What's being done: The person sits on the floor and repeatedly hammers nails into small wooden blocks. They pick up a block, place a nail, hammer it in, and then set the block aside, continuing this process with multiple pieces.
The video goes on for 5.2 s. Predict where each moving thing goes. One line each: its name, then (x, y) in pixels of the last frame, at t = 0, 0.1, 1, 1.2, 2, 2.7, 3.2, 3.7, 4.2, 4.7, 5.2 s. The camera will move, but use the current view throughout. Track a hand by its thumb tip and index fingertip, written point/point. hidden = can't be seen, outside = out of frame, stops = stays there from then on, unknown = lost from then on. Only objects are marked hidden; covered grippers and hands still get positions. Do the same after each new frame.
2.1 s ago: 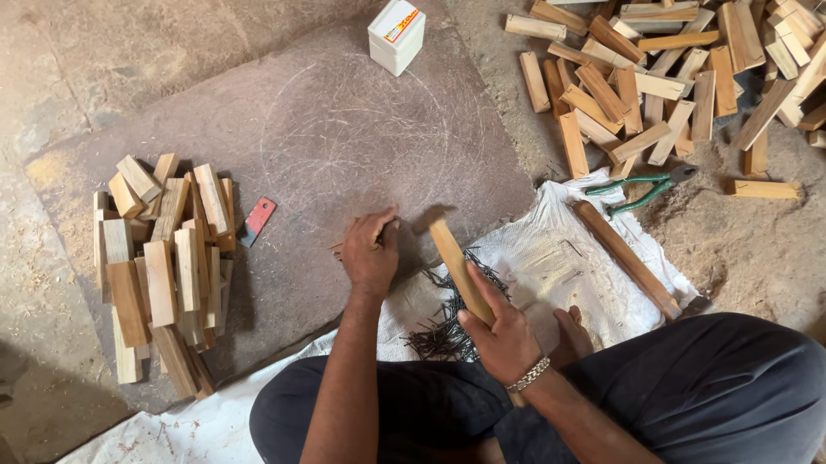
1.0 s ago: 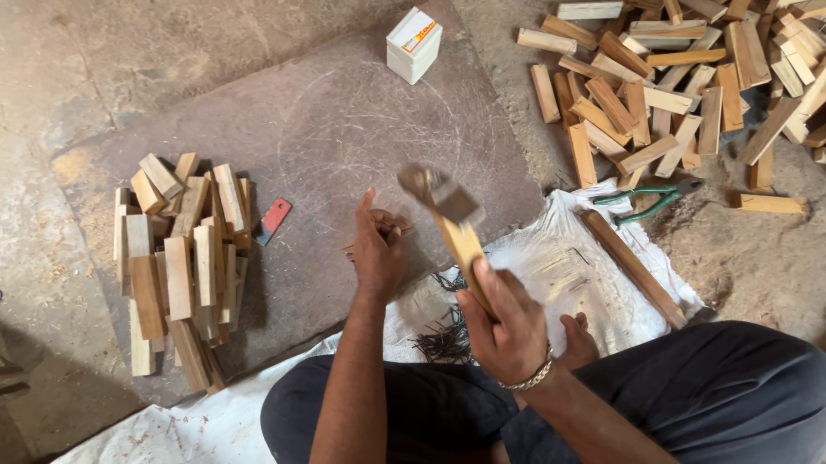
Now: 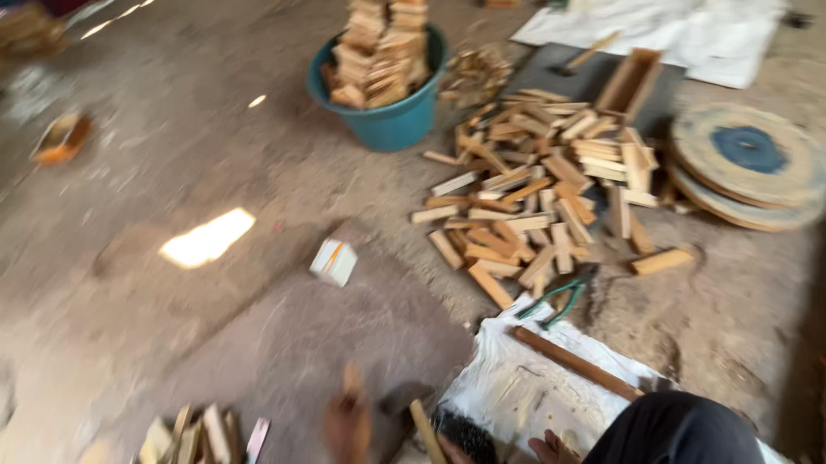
wooden-handled hammer: (425, 430) (433, 432) (466, 438) (465, 445) (463, 452) (462, 437) (470, 444) (466, 457) (467, 457) (459, 449) (407, 426)
brown wooden block: (351, 384) (370, 374) (566, 268) stops
orange-brown wooden block: hidden hidden outside outside (347, 425) (344, 443) (344, 443) (345, 436) (344, 446) (347, 443) (350, 441)
left hand: (364, 388)/(359, 396) (402, 344)/(402, 334) outside outside (347, 429)/(345, 422) outside (382, 432)/(377, 424) (353, 413)/(351, 408) (360, 413)/(358, 410) (366, 414)/(362, 403) (371, 412)/(340, 396)
right hand: (521, 444)/(526, 400) (479, 456)/(481, 409) (461, 456)/(462, 413) (458, 462)/(461, 417) outside/(458, 422) outside/(457, 412) outside/(466, 416) outside/(462, 428) outside/(463, 426) outside/(445, 412) (427, 461)/(408, 413)

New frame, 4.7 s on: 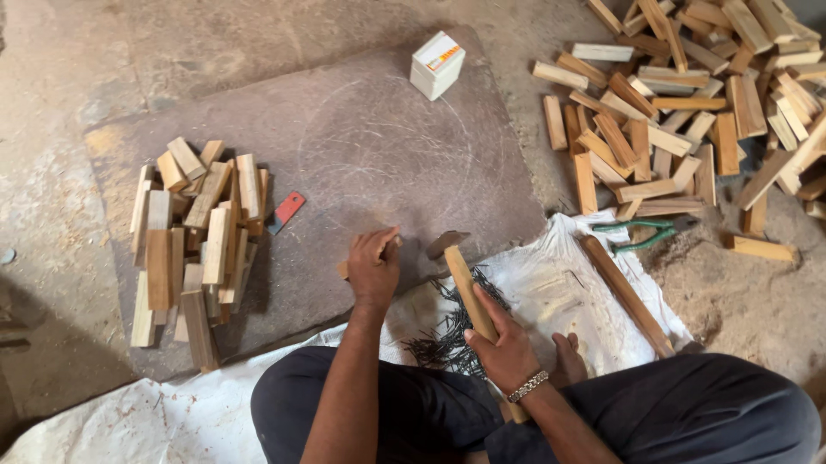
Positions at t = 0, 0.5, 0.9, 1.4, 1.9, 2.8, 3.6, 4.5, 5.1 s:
wooden-handled hammer: (475, 309) (439, 268) (438, 269) (436, 270) (472, 318) (478, 309) (489, 307) (484, 309) (482, 310)
orange-brown wooden block: (370, 255) (370, 255) (371, 255) (372, 254) (372, 251) (392, 237) (378, 246) stops
left hand: (393, 239)/(395, 228) (397, 240)/(376, 211) (398, 239)/(374, 207) (387, 244)/(361, 207) (362, 259)/(360, 232) (409, 250)/(393, 229) (450, 343)/(441, 331) (450, 329)/(442, 326) (415, 282)/(413, 275)
right hand: (465, 329)/(477, 275) (445, 306)/(446, 259) (444, 308)/(443, 262) (441, 306)/(443, 264) (459, 340)/(476, 291) (465, 326)/(488, 273) (478, 327)/(495, 287) (473, 332)/(490, 289) (470, 333)/(487, 290)

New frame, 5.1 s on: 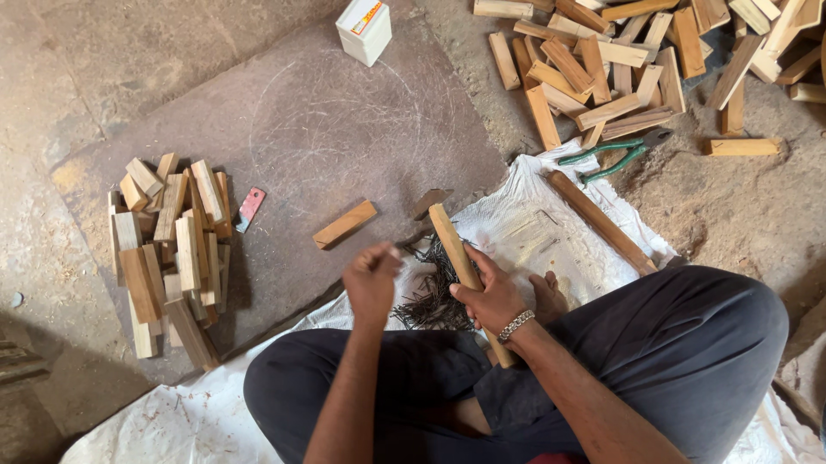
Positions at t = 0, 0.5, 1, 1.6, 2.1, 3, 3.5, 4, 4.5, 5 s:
wooden-handled hammer: (462, 266) (461, 269) (465, 270) (443, 247) (418, 221) (435, 238) (447, 282) (451, 294) (448, 279) (447, 278)
orange-brown wooden block: (345, 224) (344, 226) (346, 226) (347, 226) (350, 227) (353, 224) (345, 220) (445, 162) (558, 96) (558, 96)
pale wooden block: (187, 253) (187, 253) (187, 253) (187, 253) (187, 253) (187, 253) (187, 253) (187, 253) (188, 245) (281, 222)
left hand: (394, 252)/(392, 245) (365, 206)/(363, 201) (368, 206)/(365, 203) (378, 211)/(358, 186) (381, 211)/(353, 184) (370, 216)/(336, 182) (347, 227)/(334, 212) (483, 139)/(476, 131) (213, 257)/(185, 262) (278, 232)/(288, 228)
right hand: (452, 290)/(465, 246) (453, 295)/(465, 251) (456, 297)/(470, 252) (442, 280)/(446, 231) (424, 261)/(423, 215) (445, 282)/(444, 235) (436, 294)/(449, 256) stops

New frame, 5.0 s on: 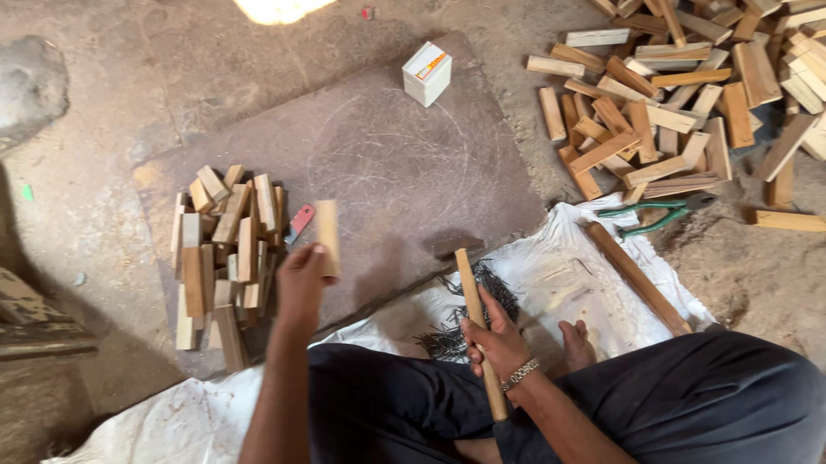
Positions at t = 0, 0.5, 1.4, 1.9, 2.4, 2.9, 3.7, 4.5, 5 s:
wooden-handled hammer: (475, 313) (477, 311) (501, 306) (492, 310) (493, 311) (494, 312) (448, 269) (445, 270) (489, 306)
pale wooden block: (327, 238) (394, 247) (382, 251) (382, 251) (381, 252) (381, 252) (379, 251) (378, 251) (385, 249)
left hand: (319, 247)/(328, 245) (390, 258)/(378, 246) (457, 298)/(459, 295) (410, 261)/(408, 248) (402, 237)/(403, 228) (404, 239)/(407, 228) (410, 243)/(389, 211) (405, 248)/(378, 211) (397, 248)/(388, 220)
right hand: (460, 325)/(476, 287) (464, 326)/(484, 276) (490, 332)/(504, 280) (482, 333)/(497, 283) (481, 335)/(497, 286) (484, 338)/(501, 290) (456, 306)/(454, 256) (450, 303)/(446, 259) (478, 333)/(489, 281)

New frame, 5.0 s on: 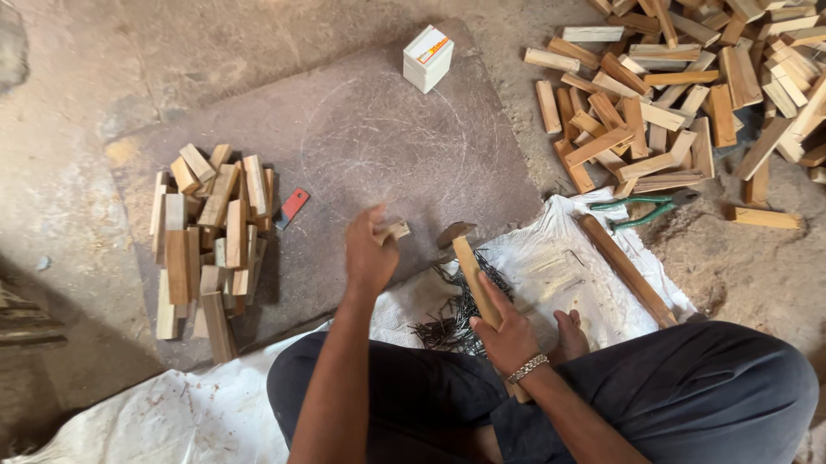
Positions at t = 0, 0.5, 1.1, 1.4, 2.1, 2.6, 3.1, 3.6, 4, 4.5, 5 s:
wooden-handled hammer: (483, 296) (475, 298) (471, 283) (445, 250) (478, 298) (473, 300) (472, 301) (470, 307) (477, 307) (477, 309) (445, 269)
pale wooden block: (383, 236) (402, 232) (400, 228) (385, 240) (385, 240) (385, 240) (385, 240) (384, 238) (382, 239) (377, 241) (375, 243)
left hand: (390, 237)/(381, 208) (390, 250)/(379, 232) (405, 257)/(388, 240) (450, 325)/(449, 313) (439, 296)/(443, 287) (408, 279)/(414, 278) (402, 278)/(401, 269) (385, 225)/(384, 220) (388, 228)/(388, 224) (392, 233)/(394, 225) (399, 233)/(372, 200)
right hand: (471, 323)/(483, 272) (463, 321)/(477, 270) (467, 316)/(477, 266) (452, 289)/(458, 242) (468, 321)/(481, 276) (462, 321)/(476, 277) (460, 321)/(475, 277) (467, 315)/(458, 314) (483, 322)/(469, 323) (477, 336)/(475, 317) (452, 309)/(464, 264)

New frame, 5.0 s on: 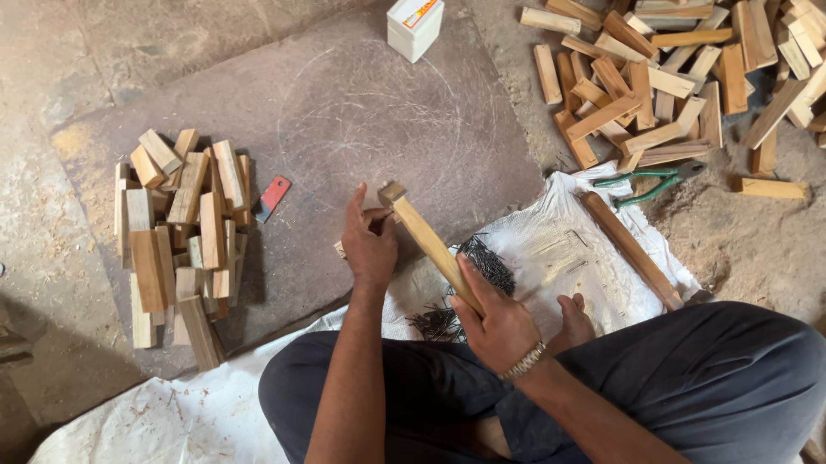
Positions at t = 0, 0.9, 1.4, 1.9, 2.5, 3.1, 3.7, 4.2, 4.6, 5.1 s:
wooden-handled hammer: (443, 258) (472, 279) (465, 282) (472, 278) (473, 278) (487, 274) (461, 244) (479, 270) (474, 272) (472, 274)
pale wooden block: (366, 233) (368, 231) (384, 186) (662, 122) stops
dark brown wooden block: (200, 333) (200, 333) (200, 333) (200, 333) (202, 313) (395, 221) (379, 226) stops
left hand: (391, 218)/(360, 184) (384, 224)/(357, 181) (392, 202)/(360, 184) (393, 239)/(395, 227) (202, 316)/(209, 299) (377, 222)/(382, 215) (459, 310)/(456, 292) (452, 300)/(451, 298) (447, 291)/(442, 290) (409, 260)/(406, 255)
right hand: (451, 300)/(463, 251) (471, 306)/(481, 281) (457, 306)/(459, 312) (465, 301)/(468, 310) (466, 300)/(461, 300) (475, 299)/(475, 300) (461, 284)/(479, 238) (476, 310)/(487, 270) (473, 310)/(480, 273) (468, 309)/(476, 272)

